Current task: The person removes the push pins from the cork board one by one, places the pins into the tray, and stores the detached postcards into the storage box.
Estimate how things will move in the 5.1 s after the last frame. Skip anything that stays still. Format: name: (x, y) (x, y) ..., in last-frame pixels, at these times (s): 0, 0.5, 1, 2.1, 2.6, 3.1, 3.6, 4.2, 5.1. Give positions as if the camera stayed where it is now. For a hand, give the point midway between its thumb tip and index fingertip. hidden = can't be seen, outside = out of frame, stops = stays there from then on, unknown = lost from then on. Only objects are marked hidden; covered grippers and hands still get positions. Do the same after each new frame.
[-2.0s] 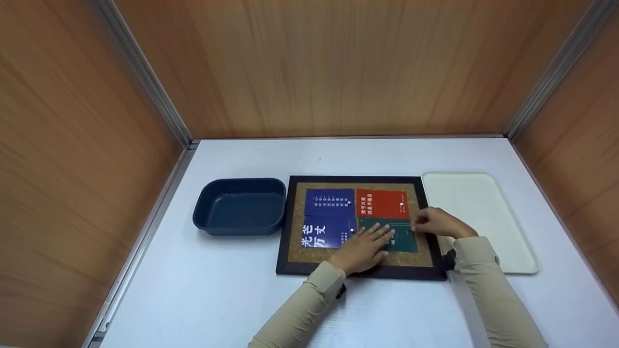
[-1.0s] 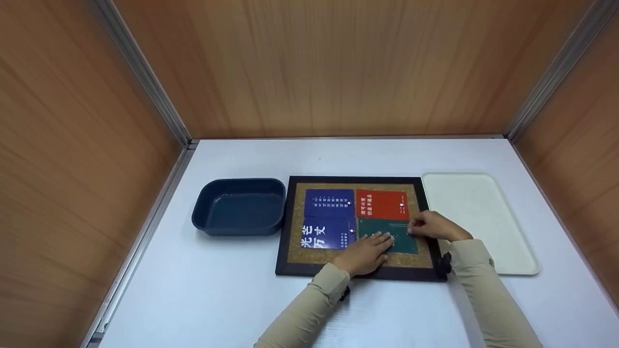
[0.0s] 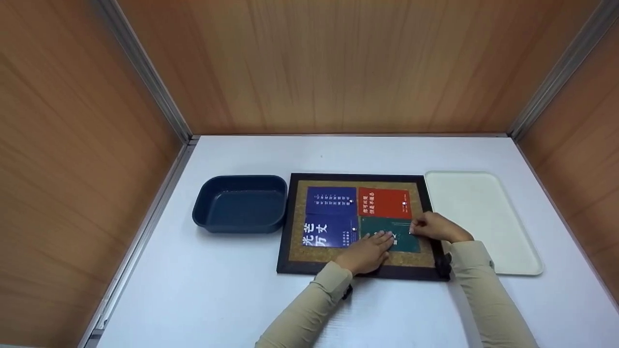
small push pin: (411, 231) (411, 230) (411, 230) (411, 230) (411, 230) (412, 230) (412, 229) (415, 226) (432, 213)
right hand: (408, 232) (409, 232) (408, 232) (408, 232) (409, 232) (408, 231) (408, 230) (411, 228) (429, 213)

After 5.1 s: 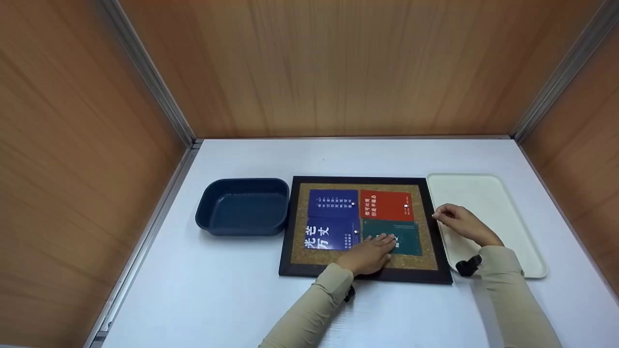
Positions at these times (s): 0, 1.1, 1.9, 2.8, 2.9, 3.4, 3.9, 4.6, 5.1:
small push pin: (434, 216) (459, 210) (473, 208) (482, 206) (483, 206) (482, 207) (481, 211) (480, 217) (479, 220)
right hand: (431, 216) (457, 211) (471, 209) (479, 207) (480, 207) (479, 208) (478, 211) (477, 219) (476, 221)

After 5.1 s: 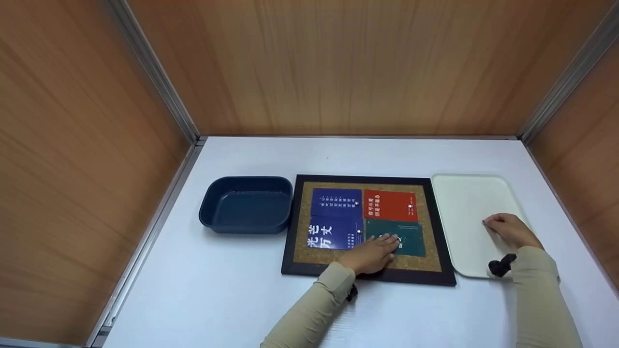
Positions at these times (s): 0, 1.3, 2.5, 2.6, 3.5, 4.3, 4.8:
right hand: (481, 222) (483, 221) (482, 220) (482, 221) (483, 212) (457, 206) (440, 210)

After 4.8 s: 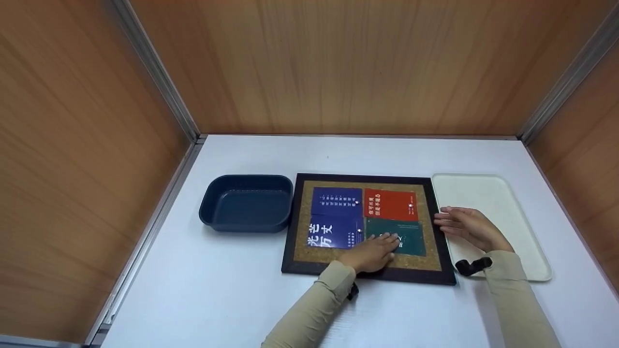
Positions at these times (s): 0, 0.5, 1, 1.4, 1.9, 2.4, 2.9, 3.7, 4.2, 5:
right hand: (440, 209) (428, 217) (427, 219) (426, 220) (426, 220) (423, 221) (416, 223) (411, 229) stops

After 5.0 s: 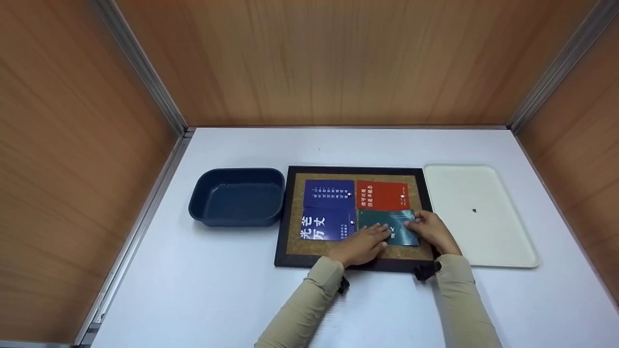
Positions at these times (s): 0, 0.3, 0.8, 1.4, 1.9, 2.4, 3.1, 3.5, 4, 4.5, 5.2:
left hand: (385, 238) (380, 233) (356, 215) (304, 193) (262, 187) (227, 189) (202, 191) (194, 194) (189, 198) stops

